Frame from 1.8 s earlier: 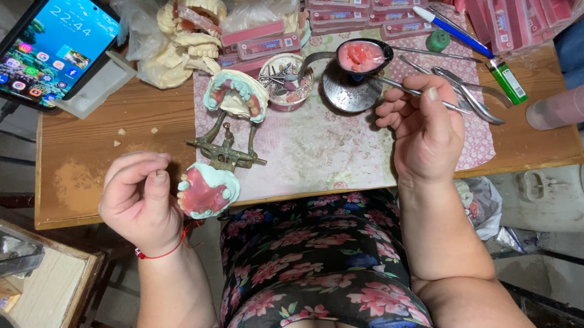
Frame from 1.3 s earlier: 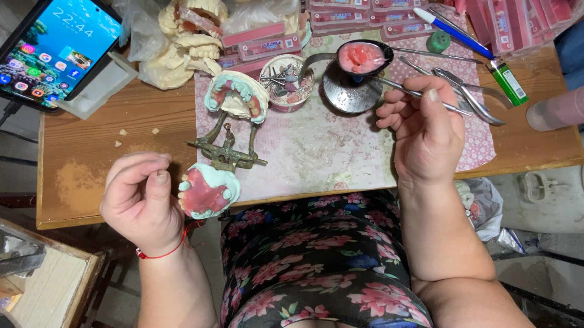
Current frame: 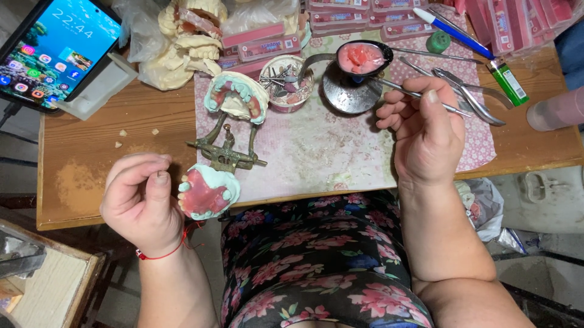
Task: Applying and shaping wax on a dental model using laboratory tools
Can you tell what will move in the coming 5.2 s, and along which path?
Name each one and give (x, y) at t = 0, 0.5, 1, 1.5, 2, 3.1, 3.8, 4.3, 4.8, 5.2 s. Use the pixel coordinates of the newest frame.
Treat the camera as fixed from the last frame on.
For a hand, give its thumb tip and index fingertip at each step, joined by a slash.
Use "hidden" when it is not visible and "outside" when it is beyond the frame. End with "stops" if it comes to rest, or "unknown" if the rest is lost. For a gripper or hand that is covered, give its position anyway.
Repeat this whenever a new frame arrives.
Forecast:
metal wax spatula: (421, 97) (421, 97) (421, 97) (428, 88) (428, 90) (428, 92) (427, 102) (280, 216) (271, 230) (280, 234)
right hand: (427, 92)/(410, 87) (426, 93)/(411, 87) (426, 94)/(411, 88) (443, 84)/(424, 81) (444, 86)/(425, 83) (442, 87)/(425, 85) (450, 105)/(435, 98) (288, 226)/(276, 215) (276, 237)/(262, 233) (282, 243)/(266, 233)

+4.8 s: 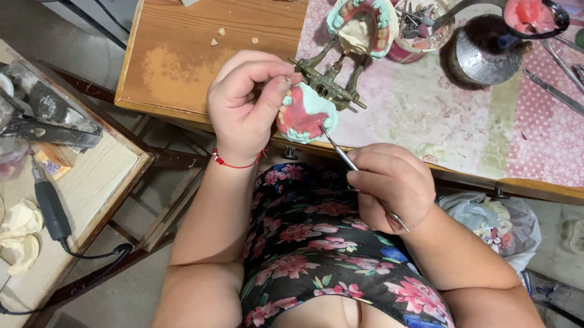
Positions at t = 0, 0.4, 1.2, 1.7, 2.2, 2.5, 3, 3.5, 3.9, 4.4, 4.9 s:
metal wax spatula: (363, 178) (369, 186) outside outside (366, 173) (358, 182) (359, 188) (359, 184) (359, 175) (356, 176) (351, 179)
right hand: (369, 185)/(351, 178) (367, 195)/(350, 181) outside outside (372, 185)/(357, 169) (362, 192)/(346, 180) (360, 199)/(345, 185) (360, 197)/(345, 182) (358, 181)/(345, 170) (357, 187)/(341, 175) (352, 191)/(336, 176)

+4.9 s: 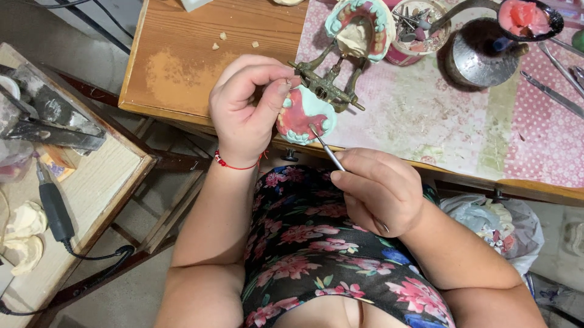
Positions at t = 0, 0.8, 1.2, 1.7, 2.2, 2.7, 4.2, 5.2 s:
metal wax spatula: (349, 179) outside (527, 113) (536, 109) stops
tiny metal wire clasp: (288, 81) (275, 77) (269, 75) (344, 108) (340, 107) (334, 109) (323, 134) (321, 128)
left hand: (284, 78)/(290, 77) (287, 78)/(291, 80) (272, 69)/(273, 73) (339, 104)/(345, 102) (329, 107)/(338, 108) (341, 115)/(335, 108) (321, 143)/(317, 124) (319, 141)/(314, 124)
right hand: (351, 191)/(335, 176) outside (530, 115)/(530, 101) (362, 128)/(375, 107) (367, 95)/(365, 96) (334, 115)/(358, 126) (324, 135)/(331, 146) (331, 127)/(325, 115)

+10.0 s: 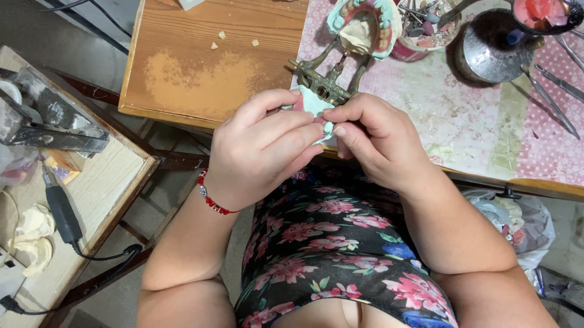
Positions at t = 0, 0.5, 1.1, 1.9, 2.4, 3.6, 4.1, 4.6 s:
left hand: (320, 140)/(318, 127) (321, 142)/(315, 130) (331, 144)/(311, 133) (321, 136)/(312, 136) (321, 139)/(310, 135) (324, 146)/(311, 133) (321, 136)/(315, 132) (321, 140)/(311, 131)
right hand: (337, 127)/(329, 118) (324, 140)/(327, 116) stops

